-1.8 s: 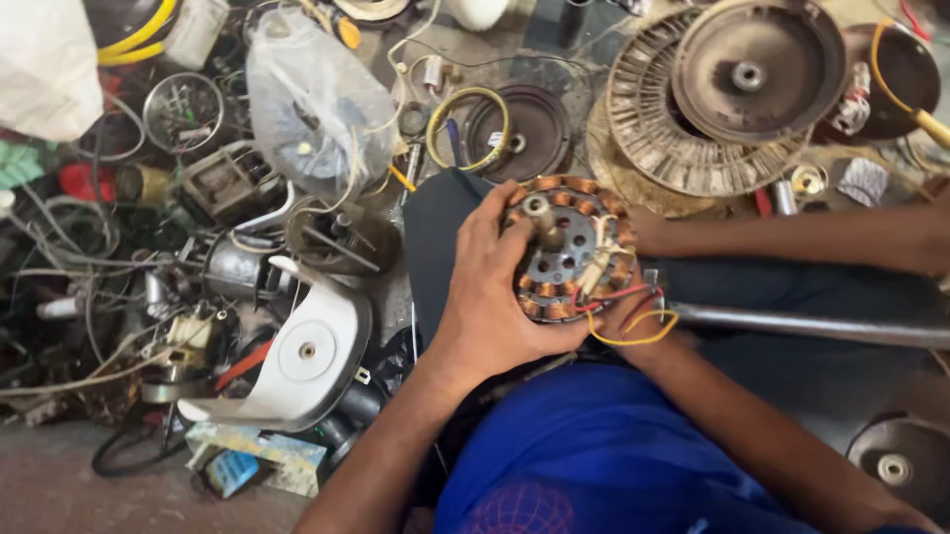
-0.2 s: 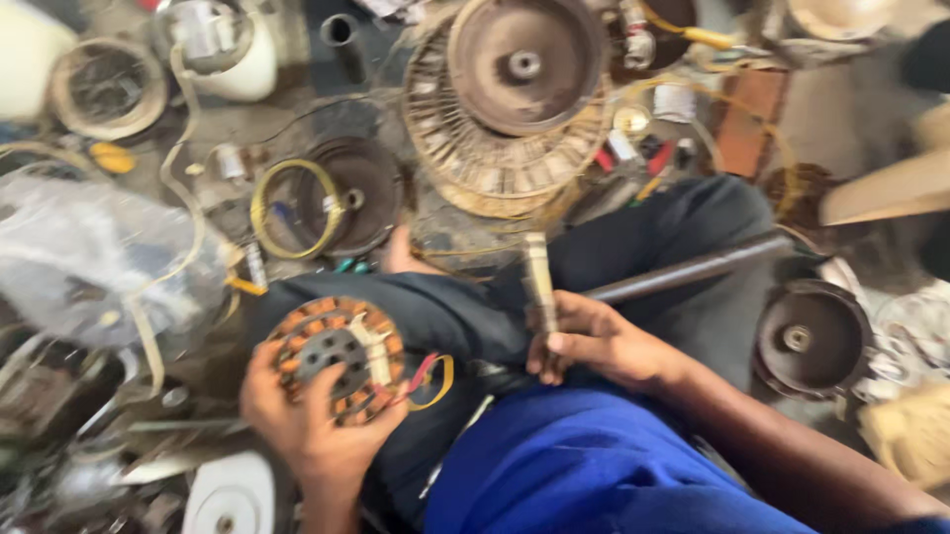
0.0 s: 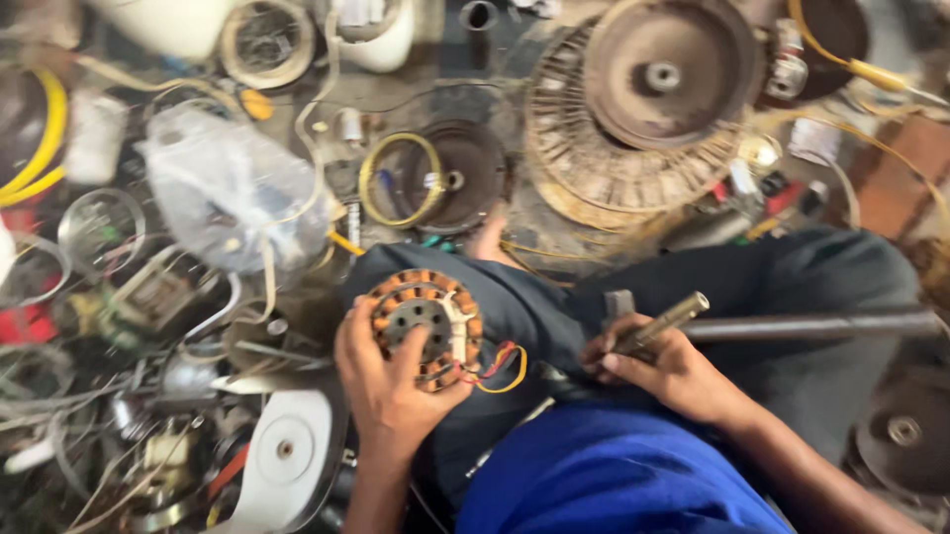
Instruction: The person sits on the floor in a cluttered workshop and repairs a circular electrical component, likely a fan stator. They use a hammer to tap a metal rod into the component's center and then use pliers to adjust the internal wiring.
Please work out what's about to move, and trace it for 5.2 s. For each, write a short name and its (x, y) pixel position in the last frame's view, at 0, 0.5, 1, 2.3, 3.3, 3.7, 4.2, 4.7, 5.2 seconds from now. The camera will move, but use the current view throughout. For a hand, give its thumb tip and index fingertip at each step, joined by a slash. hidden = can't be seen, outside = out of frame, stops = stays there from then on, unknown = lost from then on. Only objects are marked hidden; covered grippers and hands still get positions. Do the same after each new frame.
round copper-wound fan stator: (420, 328) (438, 333) (448, 332) (471, 310) (450, 280) (465, 283) (470, 276) (451, 292) (470, 290)
hollow metal fan shaft: (653, 329) (587, 230) (440, 173) (539, 277) (500, 263) (534, 261) (528, 264) (514, 314) (518, 310)
left hand: (464, 370)/(422, 328) (484, 370)/(429, 331) (484, 370)/(440, 332) (507, 371)/(409, 301) (449, 352)/(445, 279) (463, 355)/(454, 276) (466, 357)/(450, 269) (441, 362)/(439, 274) (460, 360)/(455, 278)
right hand: (609, 360)/(603, 346) (571, 246)/(558, 238) (460, 182)/(455, 166) (500, 322)/(478, 297) (461, 289)/(465, 279) (486, 289)/(491, 290) (485, 284)/(495, 281) (536, 340)/(517, 300) (522, 332)/(515, 304)

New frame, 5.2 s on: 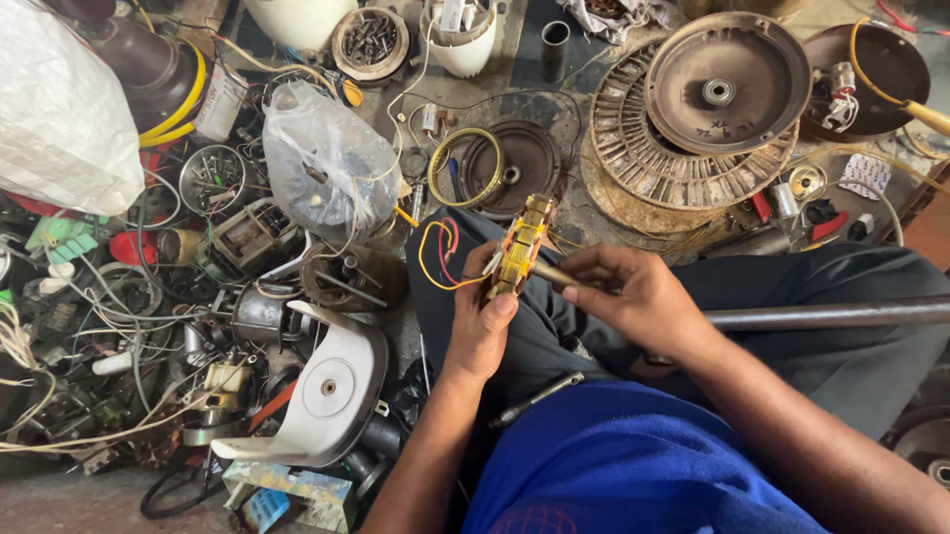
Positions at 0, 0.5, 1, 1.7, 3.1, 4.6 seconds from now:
round copper-wound fan stator: (522, 248) (537, 256) (526, 255) (566, 265) (614, 277) (606, 274)
hollow metal fan shaft: (561, 277) (563, 279) (538, 272) (531, 257) (595, 239) (588, 241)
left hand: (507, 301)/(509, 242) (520, 309)/(525, 247) (512, 309)/(514, 257) (582, 336)/(544, 233) (611, 367)/(570, 254) (608, 360)/(567, 244)
right hand: (562, 297)/(559, 273) (564, 298)/(578, 269) (573, 305)/(571, 282) (592, 294)/(575, 276) (622, 326)/(621, 253) (593, 314)/(587, 247)

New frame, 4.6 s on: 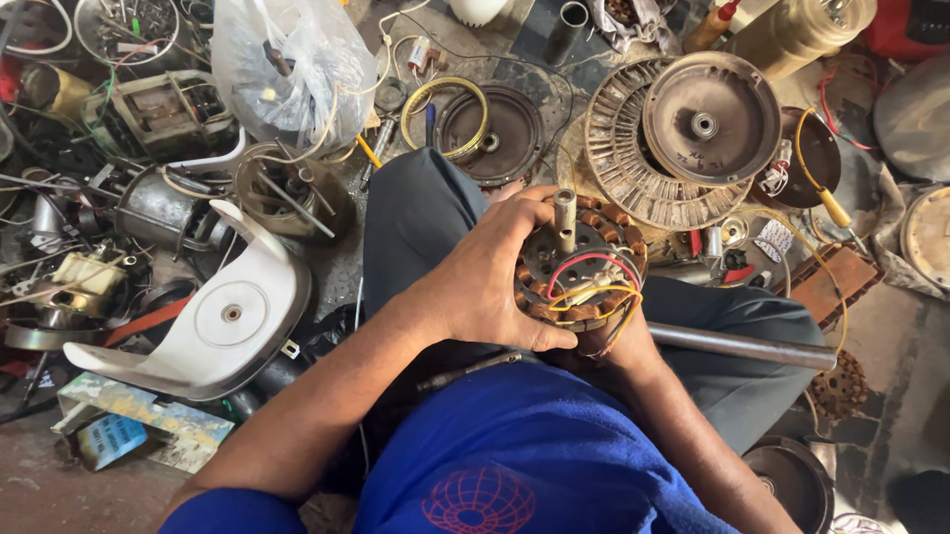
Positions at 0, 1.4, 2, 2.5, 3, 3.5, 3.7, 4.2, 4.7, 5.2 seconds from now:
round copper-wound fan stator: (580, 261) (550, 216) outside outside (578, 28) (586, 12) stops
hollow metal fan shaft: (566, 225) (543, 234) hidden hidden hidden hidden hidden hidden hidden hidden
metal punch rod: (469, 371) (469, 371) (469, 371) (469, 371) (469, 371) (469, 371) (469, 371) (513, 364) (530, 282) (541, 92)
left hand: (564, 343)/(558, 220) (529, 208)/(528, 174) outside outside (563, 20)/(564, 26) (520, 66)/(515, 53) (521, 135)/(518, 133) (512, 369)/(500, 357) (543, 274)/(546, 288) (556, 118)/(555, 97)
right hand: (552, 298)/(561, 232) (551, 243)/(571, 183) outside outside outside (635, 185)/(633, 175) (615, 347)/(623, 316) (608, 347)/(615, 316) (605, 346)/(608, 301) (604, 353)/(606, 309)

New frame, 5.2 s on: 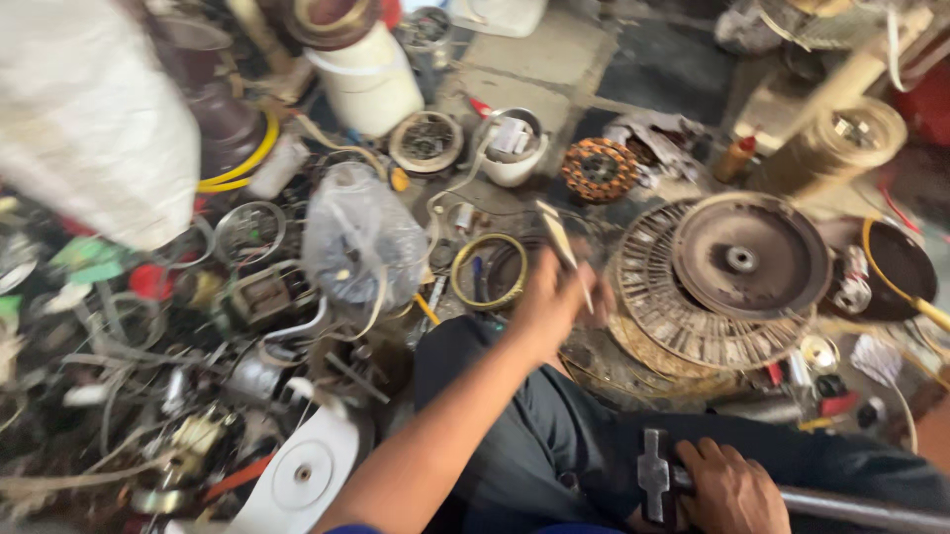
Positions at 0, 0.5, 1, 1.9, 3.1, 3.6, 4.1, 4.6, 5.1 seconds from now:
metal punch rod: (566, 255) (604, 125) (607, 136) (616, 139) (610, 141) (613, 142) (611, 142) (609, 140) (602, 137)
hammer with steel pipe handle: (802, 504) outside outside (804, 158) (762, 123) (779, 115) (782, 121) (748, 129) (770, 120)
left hand: (586, 270)/(583, 249) (621, 137)/(610, 130) (617, 147)/(606, 138) (622, 150)/(615, 138) (620, 153)/(610, 144) (619, 156)/(613, 146) (617, 156)/(610, 147) (615, 155)/(608, 148) (610, 151)/(604, 144)
right hand: (688, 504)/(681, 449) (695, 512)/(686, 485) (695, 524)/(681, 494) (772, 129)/(789, 145) (699, 51)/(717, 67) (720, 39)/(739, 61) (708, 52)/(722, 68) (677, 69)/(698, 80) (705, 49)/(729, 59)

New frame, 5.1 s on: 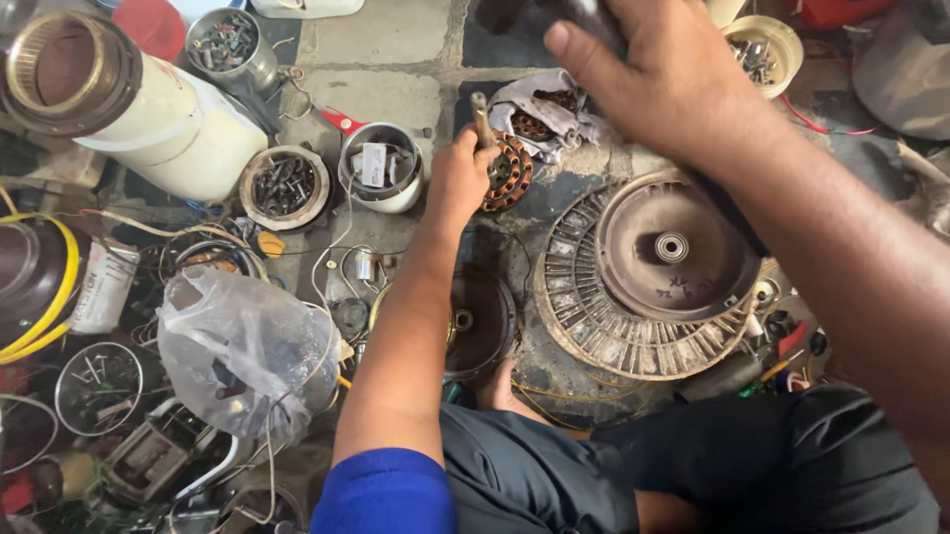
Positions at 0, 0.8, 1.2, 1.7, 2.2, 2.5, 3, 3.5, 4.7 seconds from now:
round copper-wound fan stator: (500, 172) (500, 172) (500, 172) (500, 172) (508, 166) (506, 167) (500, 171) hidden outside
hollow metal fan shaft: hidden hidden hidden hidden hidden hidden hidden (463, 318) (580, 465)
metal punch rod: (484, 131) (467, 236) (576, 494) (575, 525) stops
hammer with steel pipe handle: (668, 126) (664, 474) (653, 454) (644, 455) (637, 459) (634, 457) (633, 447) (638, 427) outside
left hand: (498, 143)/(488, 135) (484, 245)/(477, 249) (554, 506)/(547, 486) (480, 177)/(479, 156) (490, 168)/(491, 166) (508, 206)/(465, 146) (513, 196)/(468, 148) (509, 321)/(417, 354) (426, 525)/(528, 397)
right hand: (565, 47)/(598, 44) (659, 496)/(647, 444) (639, 460)/(618, 409) (631, 476)/(614, 419) (629, 478)/(606, 419) (633, 482)/(615, 419) (634, 479)/(620, 429) (632, 461)/(624, 416) (629, 507)/(669, 429)

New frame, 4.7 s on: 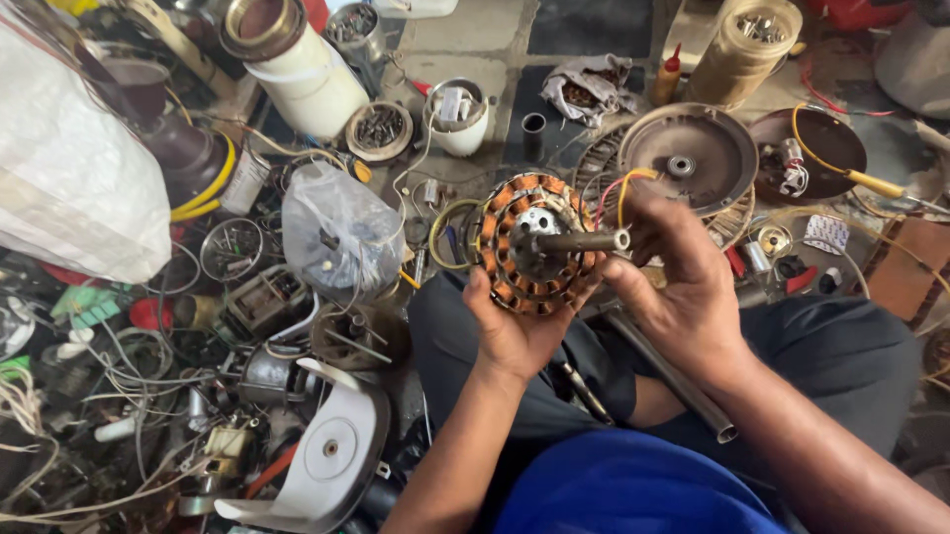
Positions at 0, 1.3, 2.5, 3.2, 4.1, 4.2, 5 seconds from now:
round copper-wound fan stator: (537, 243) (559, 295) (463, 311) (464, 304) (464, 296) stops
hollow metal fan shaft: (579, 240) (563, 275) (475, 312) (477, 292) (484, 259) (483, 258) (485, 268)
left hand: (467, 270)/(548, 224) (542, 292)/(529, 249) (461, 306)/(444, 266) (451, 295)/(426, 264) (504, 332)/(480, 290) (513, 333)/(490, 287) (456, 296)/(417, 270)
right hand: (610, 261)/(639, 192) (568, 254)/(570, 237) (471, 301)/(485, 258) (562, 298)/(547, 271) (582, 328)/(572, 289) (585, 327)/(574, 290) (558, 225)/(552, 209)

